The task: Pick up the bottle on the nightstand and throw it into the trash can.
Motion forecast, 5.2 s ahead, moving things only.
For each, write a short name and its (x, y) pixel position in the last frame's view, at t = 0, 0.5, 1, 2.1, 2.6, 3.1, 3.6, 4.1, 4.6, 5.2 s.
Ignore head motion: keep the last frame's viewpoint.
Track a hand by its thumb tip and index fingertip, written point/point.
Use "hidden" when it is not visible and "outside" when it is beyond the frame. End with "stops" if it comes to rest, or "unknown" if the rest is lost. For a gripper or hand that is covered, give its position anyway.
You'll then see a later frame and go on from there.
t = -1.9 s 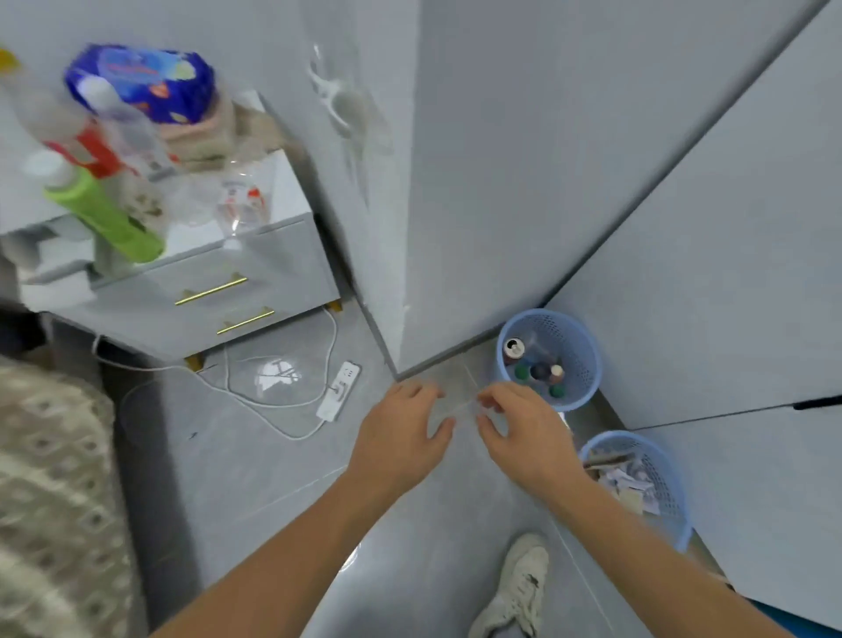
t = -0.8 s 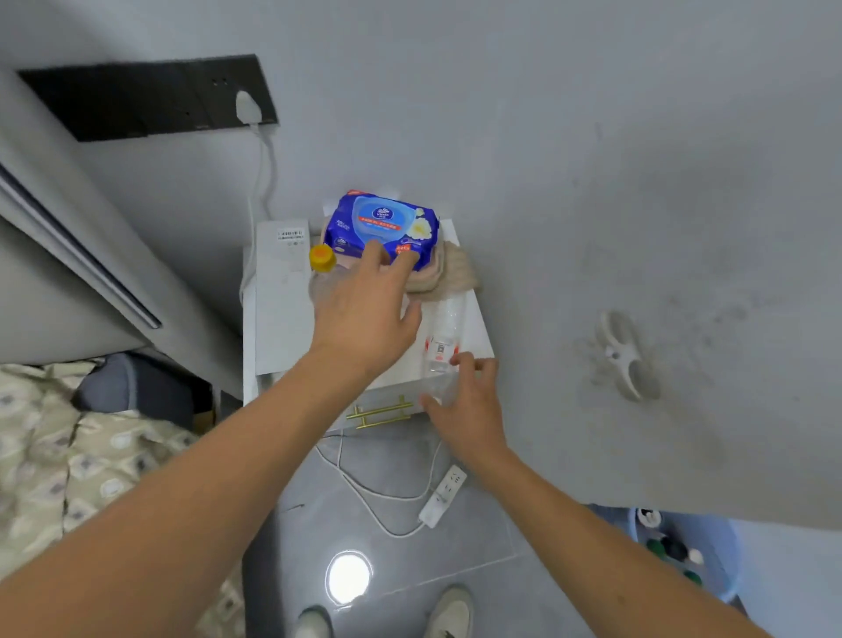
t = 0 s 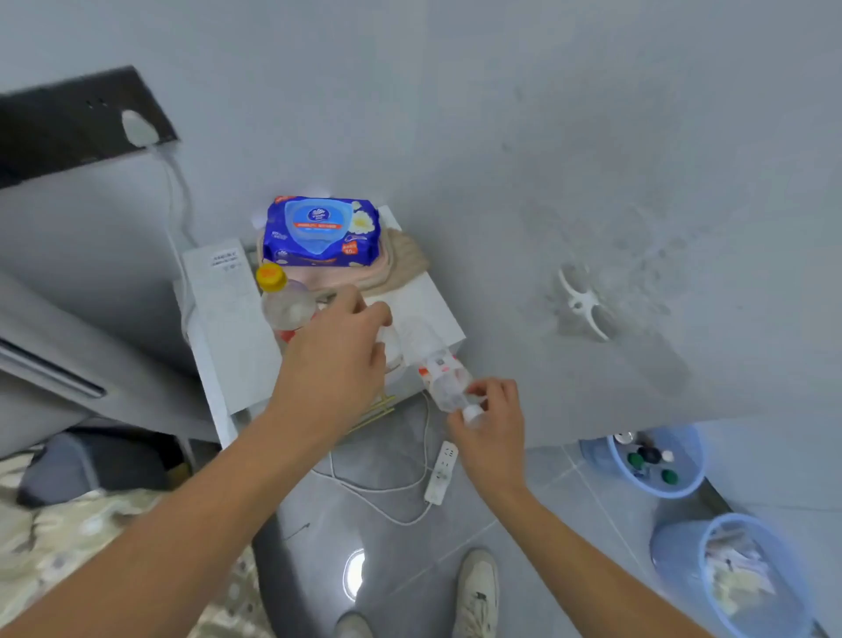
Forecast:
clear bottle with white cap: (389, 347) (605, 507) (722, 454) (660, 437) stops
clear bottle with red-white label: (438, 368) (696, 574) (759, 478) (706, 461) stops
green bottle with white cap: (315, 379) (315, 379) (315, 379) (315, 379) (315, 379) (315, 379) (327, 361) (345, 387) (568, 534) (707, 413)
yellow-capped bottle with red label: (286, 305) (286, 305) (286, 305) (286, 305) (286, 305) (286, 305) (284, 295) (357, 337) (653, 558) (751, 438)
left hand: (376, 338)/(385, 317) (635, 529)/(658, 518) (753, 464)/(758, 454) (679, 452)/(676, 422) (695, 522)/(668, 469) (342, 441)/(322, 418) (333, 363)/(312, 328) (342, 387)/(330, 367) (637, 576)/(626, 551) (740, 424)/(740, 410)
right hand: (457, 418)/(467, 398) (731, 636)/(744, 611) (803, 510)/(805, 497) (723, 484)/(729, 466) (735, 532)/(732, 504) (441, 461)/(442, 432) (252, 293)/(241, 248) (356, 335)/(363, 318) (720, 586)/(720, 566) (800, 456)/(806, 450)

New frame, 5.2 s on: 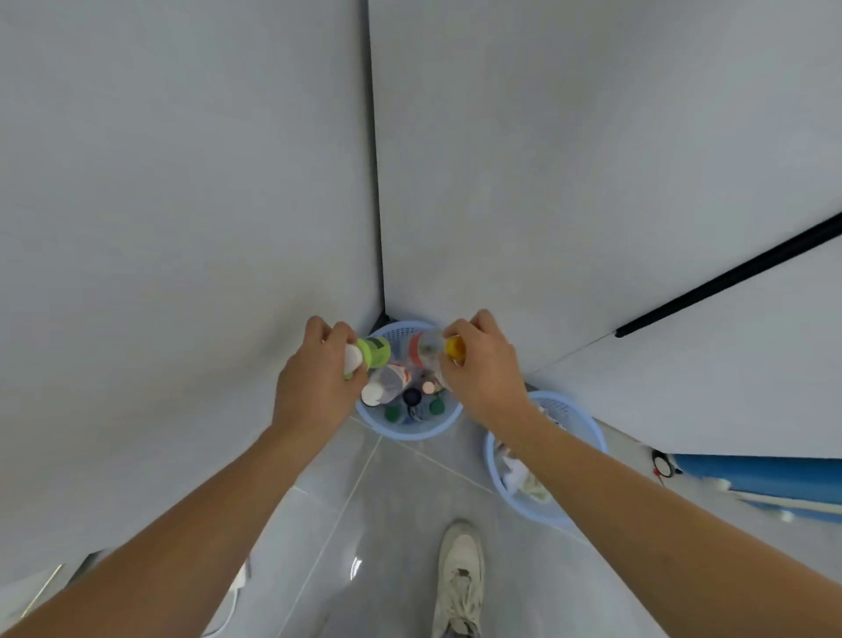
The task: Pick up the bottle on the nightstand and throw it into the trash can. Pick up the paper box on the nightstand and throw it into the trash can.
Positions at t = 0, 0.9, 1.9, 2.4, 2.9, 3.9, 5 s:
green bottle with white cap: (370, 353) (391, 338) (366, 371) (355, 385) stops
left hand: (361, 367)/(350, 351) (385, 358)/(373, 346) (352, 395)/(339, 371) (295, 547)/(283, 516) unknown
right hand: (447, 357)/(452, 345) (440, 368)/(445, 345) (438, 375)/(440, 347) (380, 533)/(387, 488) unknown

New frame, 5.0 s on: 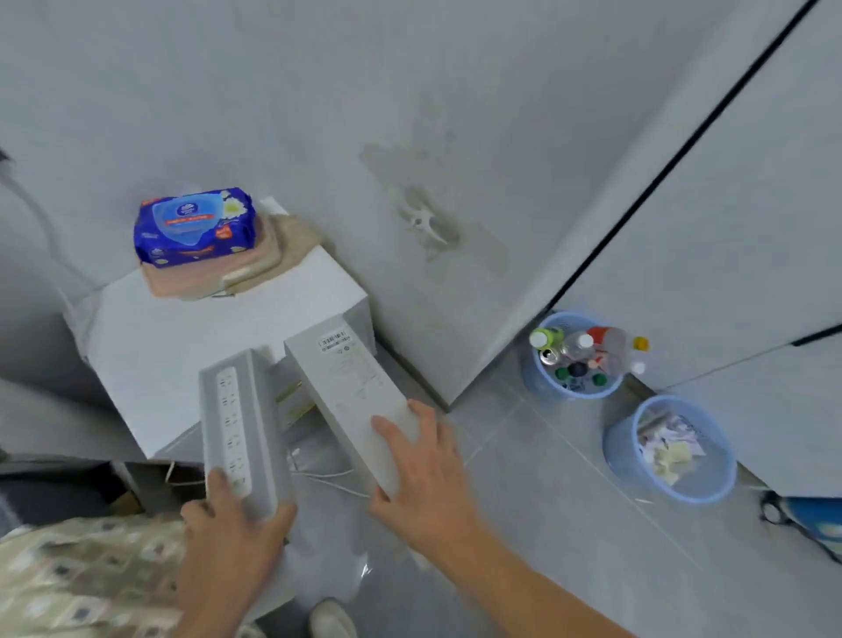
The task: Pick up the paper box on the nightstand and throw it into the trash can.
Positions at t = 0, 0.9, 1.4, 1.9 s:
long white paper box with small label: (353, 399) outside (787, 490) (764, 484)
long paper box with power strip picture: (245, 441) (756, 468) (719, 447) (706, 442)
left hand: (295, 506)/(233, 481) (758, 501)/(717, 455) (725, 482)/(697, 441) (708, 482)/(689, 437)
right hand: (378, 494)/(380, 422) (803, 529)/(808, 510) (722, 489)/(729, 478) (700, 480)/(705, 477)

